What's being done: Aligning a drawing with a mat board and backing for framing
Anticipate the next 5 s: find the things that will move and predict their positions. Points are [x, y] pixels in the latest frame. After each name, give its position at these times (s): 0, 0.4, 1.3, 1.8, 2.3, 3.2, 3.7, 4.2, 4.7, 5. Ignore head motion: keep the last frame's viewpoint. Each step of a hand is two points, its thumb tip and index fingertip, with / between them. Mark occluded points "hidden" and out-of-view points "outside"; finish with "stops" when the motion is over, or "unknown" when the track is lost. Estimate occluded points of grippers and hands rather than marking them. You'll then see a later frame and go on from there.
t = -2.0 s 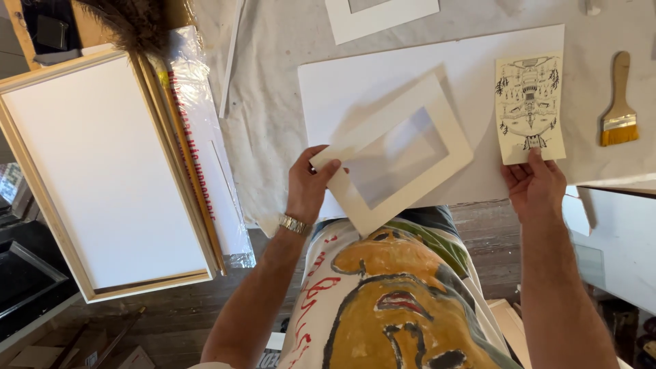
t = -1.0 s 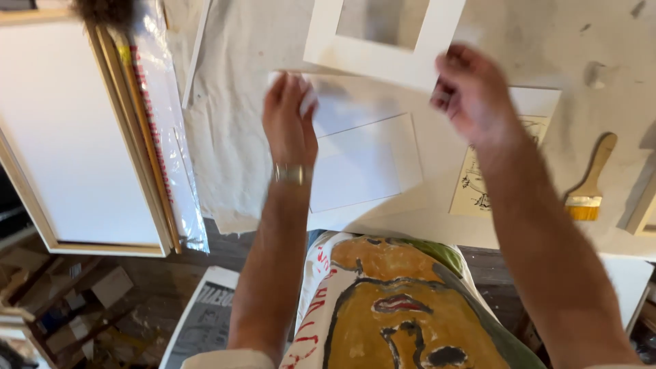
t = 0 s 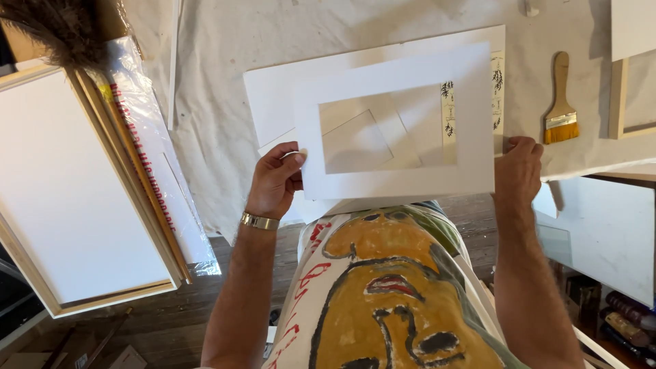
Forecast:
larger white window mat: [392, 126] [361, 125] [356, 127] [355, 132] [355, 133] [362, 130] stops
ink drawing on cream paper: [472, 109] [474, 107] [493, 102] [432, 120] [437, 125] [367, 129] [368, 123] [364, 130] stops
left hand: [302, 156]/[301, 149] [288, 158]/[286, 152] [287, 160]/[285, 154] [289, 164]/[288, 158] stops
right hand: [498, 152]/[514, 142] [479, 151]/[509, 150] [509, 141]/[516, 144] [468, 166]/[470, 153] [490, 143]/[500, 137] [411, 110]/[410, 106] [416, 109]/[415, 105] [408, 111]/[406, 105] stops

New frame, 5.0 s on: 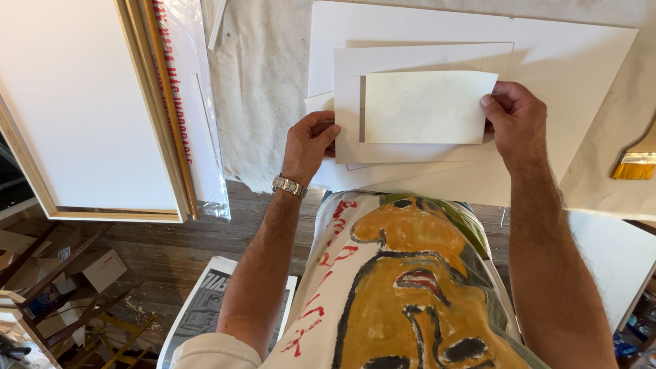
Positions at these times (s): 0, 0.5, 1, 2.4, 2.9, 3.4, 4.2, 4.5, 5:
larger white window mat: [421, 106] [422, 106] [421, 105] [420, 106] [386, 43] [408, 22] [433, 85] stops
ink drawing on cream paper: [427, 107] [428, 108] [428, 108] [426, 106] hidden hidden [463, 88] [439, 91] [442, 116]
left hand: [337, 128]/[339, 119] [337, 128]/[339, 119] [337, 128]/[339, 119] [339, 129]/[338, 119] [298, 103]/[291, 91] [331, 93]/[323, 84] [358, 113]/[359, 110] [364, 111]/[364, 111] [349, 102]/[347, 128]

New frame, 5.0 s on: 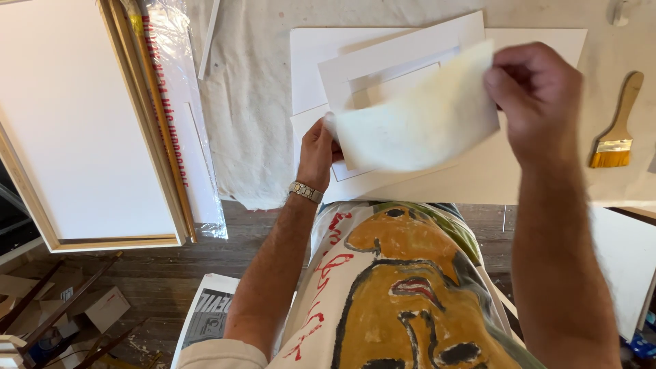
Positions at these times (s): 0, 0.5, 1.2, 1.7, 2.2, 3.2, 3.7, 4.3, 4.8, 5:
small cream window mat: [374, 142] [374, 142] [392, 156] hidden hidden hidden hidden hidden hidden hidden
larger white window mat: [404, 92] [405, 92] [277, 13] [161, 36] [248, 72] [391, 123] [394, 127] stops
ink drawing on cream paper: [418, 121] [397, 102] [277, 18] [168, 48] [253, 81] [391, 129] stops
left hand: [330, 114]/[331, 139] [343, 120]/[344, 118] [222, 68]/[220, 63] [137, 126]/[138, 129] [233, 156]/[231, 162] [334, 144]/[330, 127] [325, 136]/[331, 119] [337, 153]/[339, 122] [331, 150]/[331, 125] [332, 144]/[328, 125]
right hand: [489, 75]/[490, 66] [468, 77]/[470, 65] [420, 200]/[413, 187] outside unknown

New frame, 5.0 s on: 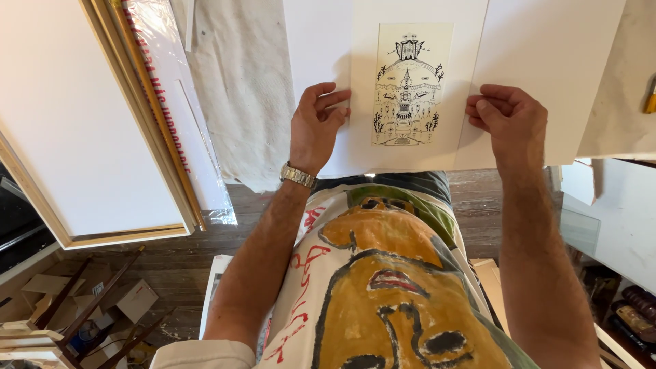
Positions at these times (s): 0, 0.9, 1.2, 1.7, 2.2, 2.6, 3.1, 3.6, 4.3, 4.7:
right hand: [480, 102]/[480, 90] [469, 95]/[471, 84] stops

